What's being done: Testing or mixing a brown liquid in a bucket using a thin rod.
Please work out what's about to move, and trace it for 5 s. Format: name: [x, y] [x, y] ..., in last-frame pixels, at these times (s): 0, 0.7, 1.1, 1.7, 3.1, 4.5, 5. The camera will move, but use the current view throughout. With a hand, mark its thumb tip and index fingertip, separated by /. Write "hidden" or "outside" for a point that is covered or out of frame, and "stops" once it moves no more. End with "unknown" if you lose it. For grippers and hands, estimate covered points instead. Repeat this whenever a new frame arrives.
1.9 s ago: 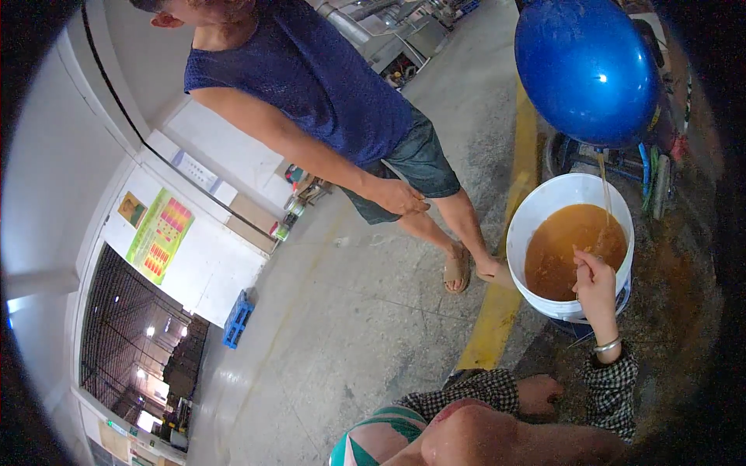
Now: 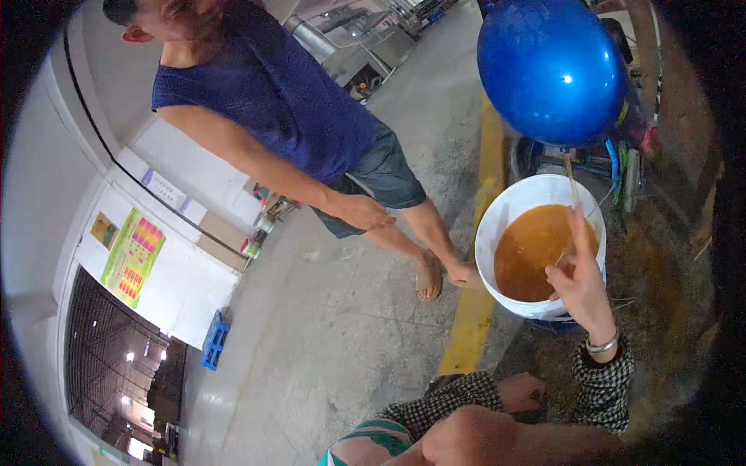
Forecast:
thin bent metal wire rod: [564, 253] [573, 241] [575, 227] [590, 217] [598, 218] hidden hidden
left hand: [531, 406]/[538, 394] [530, 406]/[538, 394] [529, 408]/[537, 395] [535, 411]/[540, 402] [530, 409]/[533, 400] [505, 388]/[508, 379] [496, 387]/[495, 382]
right hand: [556, 270]/[582, 205] [569, 264]/[589, 205] [567, 269]/[577, 209] [571, 249]/[599, 211] [600, 234]/[593, 222] unknown

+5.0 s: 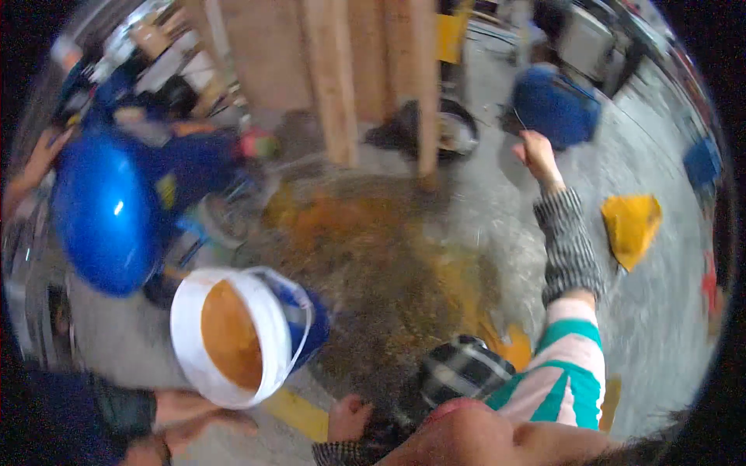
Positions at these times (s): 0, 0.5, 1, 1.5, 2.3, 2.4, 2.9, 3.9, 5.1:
thin bent metal wire rod: [525, 129] [201, 237] [238, 255] [234, 300] [235, 254] [242, 257] [232, 291] [229, 268] [245, 238]
left hand: [368, 407]/[364, 405] [420, 398]/[408, 392] [419, 397]/[410, 389] [418, 394]/[409, 387] stops
right hand: [527, 136]/[525, 142] [217, 245]/[202, 240] [255, 271]/[237, 268] [263, 319]/[231, 311] [238, 270]/[226, 271] [246, 269]/[233, 274] [269, 305]/[236, 292] [275, 307]/[234, 274] [285, 290]/[247, 250]

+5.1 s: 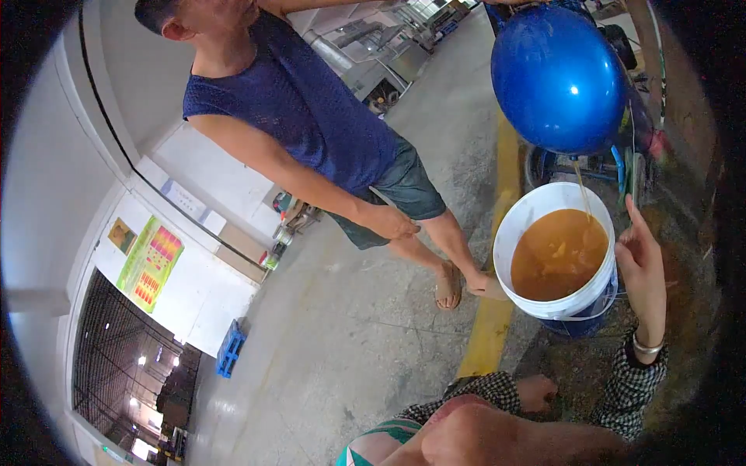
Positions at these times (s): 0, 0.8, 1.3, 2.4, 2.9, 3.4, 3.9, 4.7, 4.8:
thin bent metal wire rod: [633, 195] [641, 190] [637, 195] [598, 205] [715, 231] hidden hidden [707, 204] [709, 205]
left hand: [538, 407]/[546, 396] [539, 410]/[547, 397] [540, 403]/[537, 398] [540, 405]/[546, 398] [519, 386]/[521, 374] [522, 390]/[523, 381] [559, 446]/[559, 437] [561, 461]/[563, 450] [560, 464]/[563, 453]
right hand: [623, 244]/[628, 201] [634, 241]/[639, 191] [632, 242]/[635, 195] [599, 227]/[591, 215] unknown

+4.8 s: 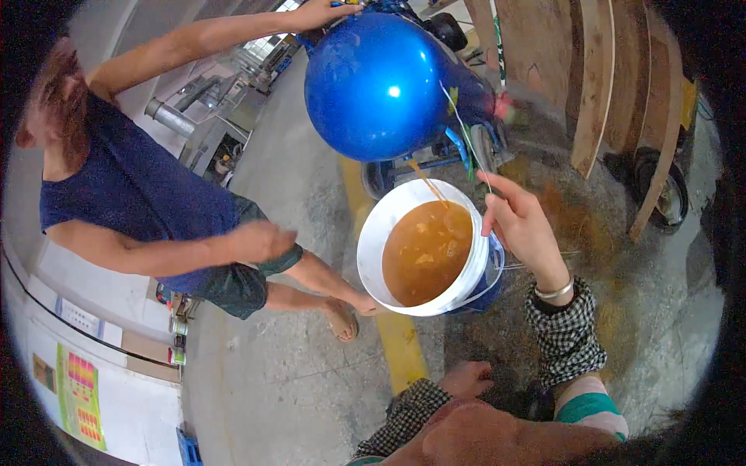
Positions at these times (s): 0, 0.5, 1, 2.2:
thin bent metal wire rod: [484, 175] [480, 183] [471, 190] [471, 169]
right hand: [490, 198]/[478, 181] [491, 198]/[474, 188] [478, 208]/[465, 201] [484, 208]/[473, 171]

